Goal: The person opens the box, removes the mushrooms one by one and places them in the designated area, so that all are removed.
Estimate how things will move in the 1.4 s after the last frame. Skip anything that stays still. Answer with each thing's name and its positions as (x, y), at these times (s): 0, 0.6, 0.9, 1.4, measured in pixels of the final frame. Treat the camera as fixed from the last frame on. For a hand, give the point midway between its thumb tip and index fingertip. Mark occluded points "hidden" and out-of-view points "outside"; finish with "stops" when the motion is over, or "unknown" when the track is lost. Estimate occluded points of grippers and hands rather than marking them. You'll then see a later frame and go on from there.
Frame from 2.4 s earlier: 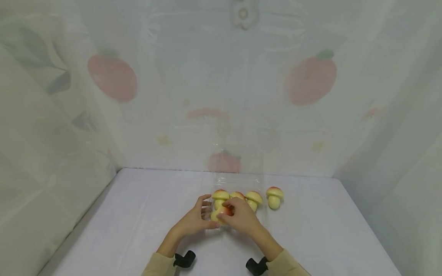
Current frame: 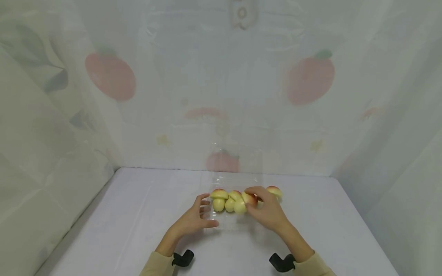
yellow toy mushroom with red cap: (245, 203) (258, 200) (265, 198) (276, 196)
right hand: (243, 200) (256, 196) (262, 194) (273, 191)

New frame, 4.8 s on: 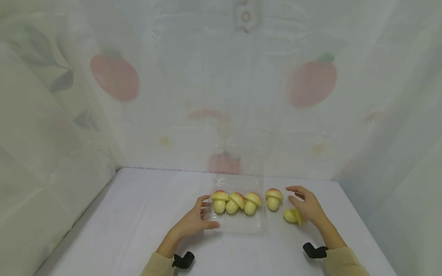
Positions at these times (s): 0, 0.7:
right hand: (284, 193) (274, 192)

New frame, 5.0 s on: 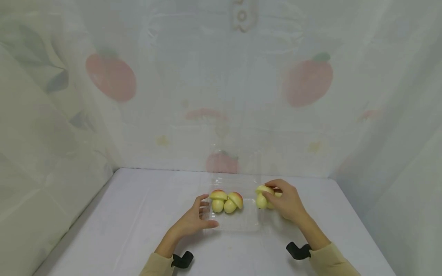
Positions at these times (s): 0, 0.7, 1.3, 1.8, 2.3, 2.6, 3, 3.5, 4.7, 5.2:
yellow toy mushroom with red cap: (263, 196) (275, 193) (285, 191) (287, 192) (288, 195) (288, 196) (287, 198) (285, 200) stops
right hand: (260, 191) (274, 188) (283, 186) (286, 188) (287, 189) (287, 190) (286, 193) (284, 194) (277, 188) (263, 189)

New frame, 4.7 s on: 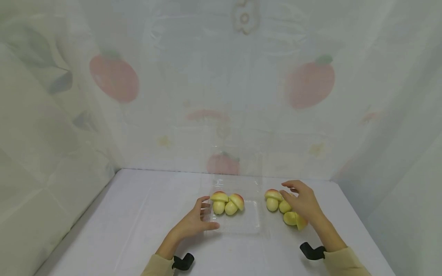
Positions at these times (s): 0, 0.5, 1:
right hand: (278, 190) (264, 191) (248, 191)

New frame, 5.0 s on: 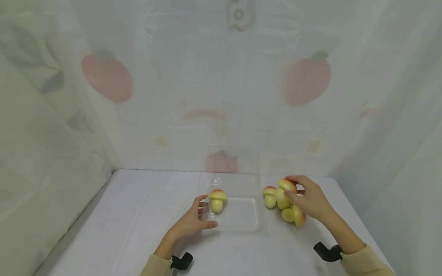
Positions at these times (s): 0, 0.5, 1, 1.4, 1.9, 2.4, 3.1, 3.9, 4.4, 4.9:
yellow toy mushroom with red cap: (285, 191) (295, 189) (306, 191) (306, 194) (305, 199) (302, 199) stops
right hand: (282, 187) (293, 184) (304, 186) (303, 190) (301, 194) (299, 194) (302, 191) (286, 184) (272, 182) (256, 181)

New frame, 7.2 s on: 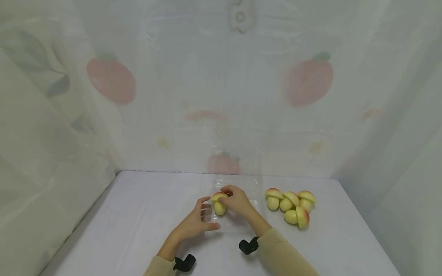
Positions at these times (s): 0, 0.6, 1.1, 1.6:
yellow toy mushroom with red cap: (220, 204) (220, 205) (226, 204) (236, 204)
right hand: (214, 196) (214, 198) (220, 197) (230, 197)

